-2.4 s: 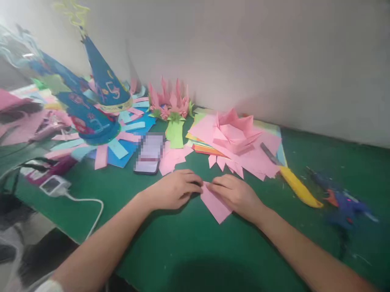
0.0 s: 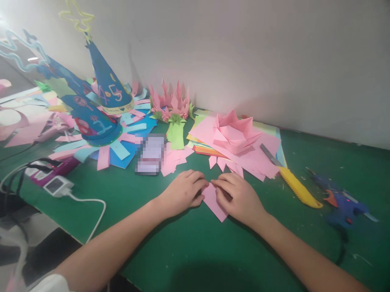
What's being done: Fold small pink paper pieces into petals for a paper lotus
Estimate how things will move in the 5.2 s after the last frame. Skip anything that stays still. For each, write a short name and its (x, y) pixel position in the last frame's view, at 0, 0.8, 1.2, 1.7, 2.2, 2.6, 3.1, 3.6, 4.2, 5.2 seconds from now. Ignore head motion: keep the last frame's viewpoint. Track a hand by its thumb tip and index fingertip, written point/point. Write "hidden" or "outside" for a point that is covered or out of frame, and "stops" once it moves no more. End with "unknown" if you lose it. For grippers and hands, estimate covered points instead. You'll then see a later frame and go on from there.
right hand: (219, 187)/(210, 184) (213, 183)/(215, 188) (214, 189)/(210, 191) (212, 192)/(210, 191) (213, 191)/(210, 191) (214, 191)/(210, 190) (214, 193)/(210, 191) (215, 194)/(209, 191) (211, 196)/(208, 192) (231, 187)/(236, 199)

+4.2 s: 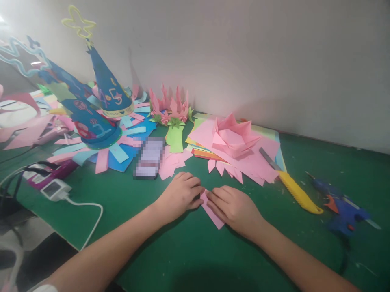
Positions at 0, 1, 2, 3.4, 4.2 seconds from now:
small folded pink paper: (213, 209) (218, 207) (211, 187) stops
left hand: (204, 200)/(201, 192) (206, 193)/(201, 195) (206, 199)/(206, 201) stops
right hand: (210, 200)/(207, 196) (230, 192)/(235, 204) (213, 203)/(209, 201) (215, 197)/(212, 202) (208, 191)/(212, 196)

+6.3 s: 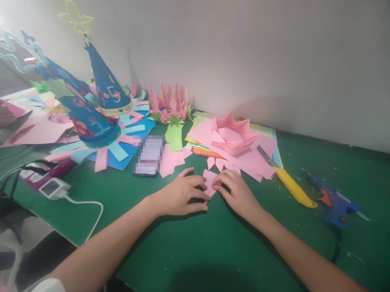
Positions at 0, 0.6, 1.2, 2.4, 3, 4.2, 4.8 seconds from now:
small folded pink paper: (209, 183) (209, 187) (212, 189) (213, 190) (214, 193) stops
left hand: (207, 210)/(210, 202) (209, 223)/(215, 206) (211, 227)/(221, 208) (211, 227)/(222, 210) (212, 226)/(221, 210) (211, 225)/(220, 209) (208, 211)/(208, 198)
right hand: (216, 184)/(215, 189) (226, 178)/(220, 177) (221, 185)/(217, 178) (220, 181)/(216, 169) (219, 181)/(215, 179) (217, 185)/(211, 187) (218, 186)/(211, 188)

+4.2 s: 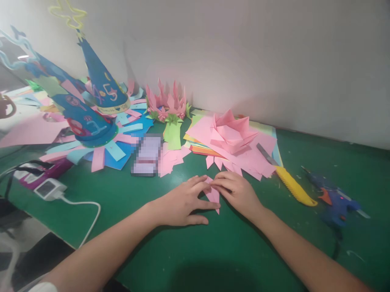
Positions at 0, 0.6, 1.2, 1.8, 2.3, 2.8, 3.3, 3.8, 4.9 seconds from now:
left hand: (210, 225)/(219, 208) (207, 211)/(207, 198) (207, 205)/(206, 195) (208, 205)/(212, 187) (208, 205)/(210, 190) (208, 205)/(210, 190) (208, 203)/(213, 189) (208, 203)/(212, 188) (208, 201)/(217, 191)
right hand: (216, 184)/(210, 186) (217, 185)/(210, 187) (218, 187)/(211, 188) (218, 188)/(211, 189) (218, 187)/(210, 186) (218, 187)/(210, 185) (222, 185)/(214, 185) (225, 188)/(216, 187) (222, 182)/(224, 188)

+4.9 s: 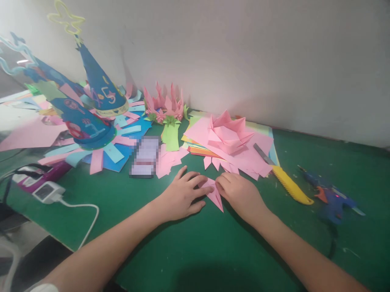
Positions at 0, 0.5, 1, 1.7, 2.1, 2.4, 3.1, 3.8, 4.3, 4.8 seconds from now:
small folded pink paper: (214, 194) (213, 193) (212, 194) (212, 195) (209, 194) (209, 194) (206, 197) stops
left hand: (205, 201)/(215, 191) (205, 202)/(214, 191) (205, 202)/(215, 191) (205, 202)/(214, 192) (202, 182)/(195, 177) (206, 189)/(197, 178) (202, 180)/(202, 177) (202, 184)/(202, 183) (202, 186)/(200, 190) (206, 189)/(205, 193)
right hand: (220, 182)/(221, 189) (225, 184)/(222, 190) (225, 184)/(214, 184) (215, 183)/(208, 181) (213, 185)/(210, 184) (213, 186)/(209, 184) (212, 188)/(209, 188) (214, 192)/(208, 188) (212, 191)/(209, 189) (212, 191)/(210, 192)

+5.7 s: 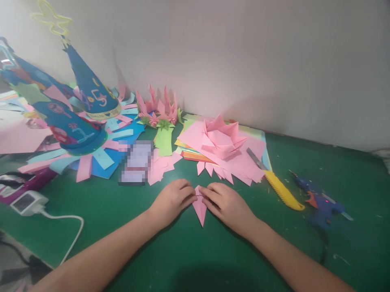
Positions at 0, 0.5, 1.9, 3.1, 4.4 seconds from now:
left hand: (197, 196)/(194, 198) (192, 190)/(188, 195) (196, 194)/(197, 198) (198, 199)/(202, 199) (198, 199)/(203, 195)
right hand: (205, 197)/(199, 190) (205, 198)/(202, 196) (204, 198)/(202, 199) (205, 198)/(203, 200) (207, 193)/(203, 194)

